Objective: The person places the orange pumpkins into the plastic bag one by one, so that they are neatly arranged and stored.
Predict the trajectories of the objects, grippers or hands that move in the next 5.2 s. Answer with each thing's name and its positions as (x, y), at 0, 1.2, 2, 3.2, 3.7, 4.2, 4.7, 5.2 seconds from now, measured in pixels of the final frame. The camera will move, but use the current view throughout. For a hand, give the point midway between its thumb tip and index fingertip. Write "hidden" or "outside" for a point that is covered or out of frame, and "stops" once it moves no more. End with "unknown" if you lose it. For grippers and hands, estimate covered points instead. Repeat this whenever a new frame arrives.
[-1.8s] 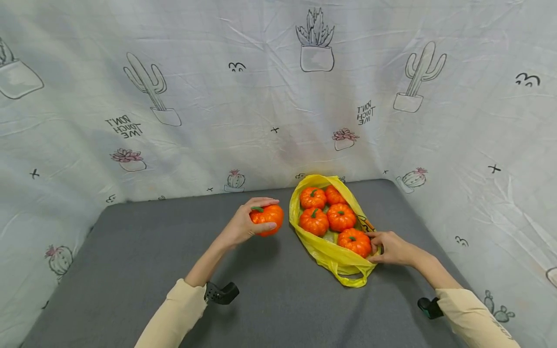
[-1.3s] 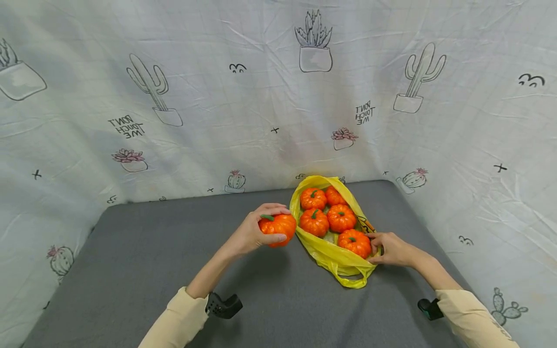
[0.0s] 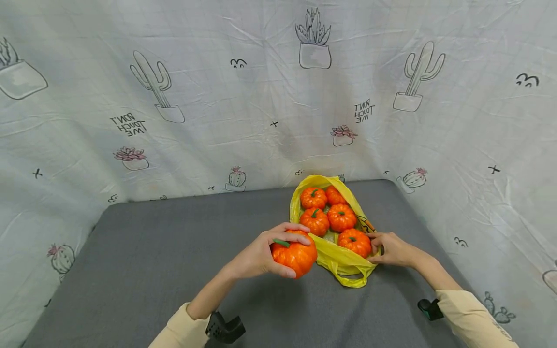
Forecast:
orange pumpkin: (295, 254) (320, 260) (330, 231) (332, 214) (335, 222) (328, 228) stops
yellow plastic bag: (335, 253) (344, 257) (338, 256) (340, 240) (340, 244) (339, 249) stops
left hand: (302, 261) (327, 272) (337, 239) (339, 218) (341, 224) (332, 230) (329, 232) (327, 231)
right hand: (373, 261) (373, 261) (371, 262) (371, 244) (371, 244) (370, 248) stops

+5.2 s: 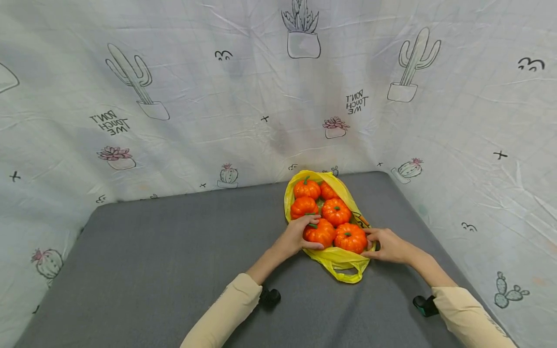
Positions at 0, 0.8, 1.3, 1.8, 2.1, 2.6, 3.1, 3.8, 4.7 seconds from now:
left hand: (320, 236) (326, 239) (309, 209) (301, 209) (302, 212) (298, 209) (298, 211) (303, 246) (308, 237)

